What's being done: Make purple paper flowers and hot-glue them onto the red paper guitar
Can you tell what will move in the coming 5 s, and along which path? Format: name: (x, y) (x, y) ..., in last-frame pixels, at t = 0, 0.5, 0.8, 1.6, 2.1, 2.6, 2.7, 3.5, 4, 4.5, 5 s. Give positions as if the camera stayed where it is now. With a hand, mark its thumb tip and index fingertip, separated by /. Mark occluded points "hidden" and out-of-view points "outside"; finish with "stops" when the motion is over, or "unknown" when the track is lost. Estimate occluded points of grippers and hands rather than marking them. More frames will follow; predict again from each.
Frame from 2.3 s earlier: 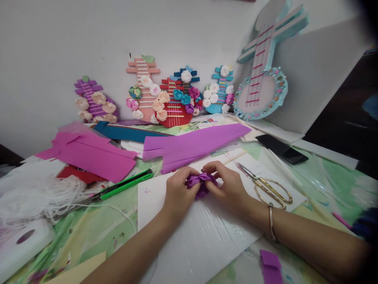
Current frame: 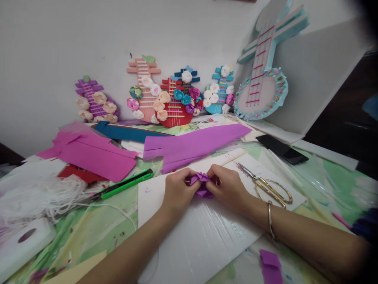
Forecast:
purple paper flower: (202, 185) (198, 181) (197, 176) (201, 185) (202, 186) (201, 180) (201, 178) (200, 184) (200, 183) (197, 178) (203, 177)
left hand: (199, 180)/(202, 178) (195, 176)/(197, 175) (192, 172)/(189, 169) (199, 177)/(201, 176) (197, 181)/(198, 182) (200, 176)/(203, 171) (199, 175)/(202, 172) (201, 178)/(196, 170) (197, 180)/(194, 171) (191, 176)/(197, 169) (195, 168)/(199, 167)
right hand: (209, 180)/(210, 183) (209, 182)/(201, 175) (206, 177)/(202, 169) (204, 181)/(203, 177) (208, 181)/(210, 184) (208, 177)/(205, 165) (208, 176)/(206, 163) (203, 178)/(203, 177) (210, 180)/(211, 184) (202, 186)/(197, 170) (208, 173)/(207, 166)

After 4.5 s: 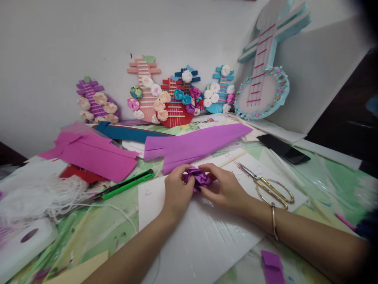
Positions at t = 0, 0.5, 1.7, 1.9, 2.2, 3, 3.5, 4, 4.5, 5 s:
purple paper flower: (198, 178) (204, 177) (204, 183) (204, 183) (203, 185) (205, 182) stops
left hand: (192, 176)/(198, 169) (196, 169)/(200, 167) (199, 181)/(205, 175) (200, 182)/(204, 176) (200, 182)/(204, 176) (202, 182)/(209, 170) (199, 177)/(203, 173) (200, 180)/(204, 177) (198, 178)/(200, 176) (198, 178)/(206, 168)
right hand: (203, 186)/(198, 171) (209, 173)/(208, 166) (208, 178)/(204, 172) (207, 179)/(204, 175) (210, 181)/(204, 177) (211, 178)/(201, 172) (208, 178)/(202, 176) (208, 178)/(210, 180) (211, 178)/(212, 185) (210, 179)/(210, 182)

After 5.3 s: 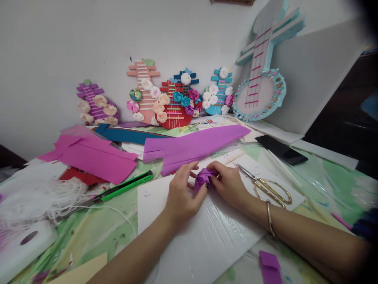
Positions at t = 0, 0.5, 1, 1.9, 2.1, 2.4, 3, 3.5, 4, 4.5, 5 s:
purple paper flower: (203, 180) (199, 190) (200, 182) (196, 178) (197, 180) (195, 178) (195, 178) (195, 181) (193, 182) (185, 174) (181, 171)
left hand: (204, 184)/(202, 165) (205, 180)/(202, 169) (194, 173)/(198, 169) (198, 177)/(197, 166) (198, 181)/(198, 167) (199, 180)/(197, 168) (194, 181)/(197, 169) (195, 181)/(197, 170) (195, 183)/(193, 168) (186, 174)/(182, 165) (181, 168)/(177, 162)
right hand: (213, 177)/(206, 175) (209, 181)/(201, 179) (207, 176)/(205, 175) (205, 174)/(206, 176) (206, 180)/(209, 180) (206, 180)/(208, 186) (202, 180)/(207, 182) (205, 179)/(205, 182) (202, 178)/(193, 178) (185, 119)/(187, 117) unknown

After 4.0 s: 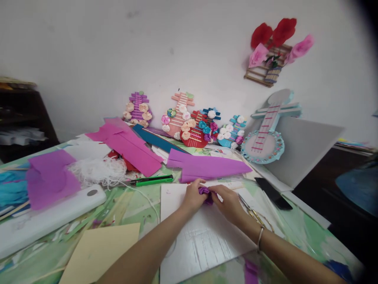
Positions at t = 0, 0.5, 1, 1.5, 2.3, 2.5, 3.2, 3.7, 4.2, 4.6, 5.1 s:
purple paper flower: (206, 194) (201, 186) (198, 183) (198, 182) (223, 213) (219, 216) (215, 218) (210, 219) (214, 221) (216, 225) (214, 224)
red paper guitar with flowers: (197, 133) (197, 133) hidden hidden (214, 175) (209, 177) (206, 184) (204, 183) stops
left hand: (207, 195)/(207, 183) (202, 186)/(200, 179) (200, 181)/(196, 175) (200, 184)/(199, 178) (226, 215)/(216, 205) (218, 215)/(215, 205) (209, 223)/(209, 203) (202, 214)/(208, 206) (204, 211)/(205, 206) (221, 241)/(214, 217) (215, 235)/(212, 223)
right hand: (215, 193)/(208, 191) (207, 145)/(208, 144) unknown

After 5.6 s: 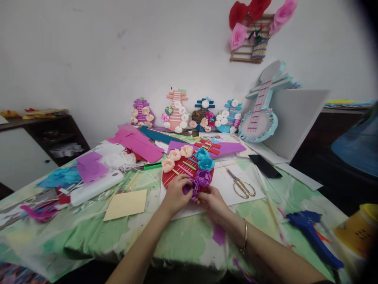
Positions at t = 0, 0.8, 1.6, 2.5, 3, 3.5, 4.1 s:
purple paper flower: (191, 189) (198, 183) (198, 185) (192, 183) (191, 182) (196, 176) (195, 168)
red paper guitar with flowers: (188, 165) (190, 163) (191, 163) (194, 163) (193, 164) (195, 163) (198, 162)
blue hot glue gun: (308, 226) (308, 226) (315, 219) (309, 226) (308, 224) (283, 206) (232, 188)
left hand: (191, 188)/(194, 187) (197, 181)/(200, 183) (196, 184)/(199, 187) (194, 182)/(195, 184) (185, 192)/(197, 180) (190, 186)/(200, 175) (194, 182)/(200, 165)
right hand: (197, 197)/(196, 190) (201, 192)/(201, 187) (281, 217)/(283, 212) (307, 234)/(313, 232) (303, 234)/(314, 240) (270, 216)/(269, 209) (223, 195)/(223, 198)

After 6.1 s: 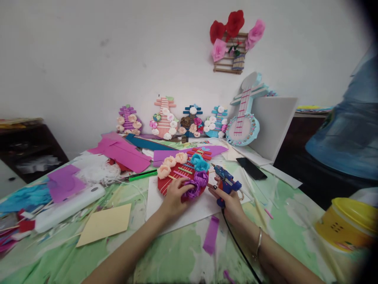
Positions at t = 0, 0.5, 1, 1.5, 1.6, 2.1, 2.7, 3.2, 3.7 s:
purple paper flower: (191, 189) (184, 180) stops
blue hot glue gun: (226, 181) (221, 194) (213, 191) (212, 190) stops
left hand: (188, 198)/(194, 187) (185, 193)/(190, 178) stops
right hand: (215, 186)/(217, 180) (212, 204)/(214, 203) (206, 200)/(206, 198) (204, 199)/(204, 195) (204, 199)/(204, 195) (203, 198)/(205, 198) (201, 196)/(203, 200) (202, 197)/(206, 204) (202, 195)/(203, 197)

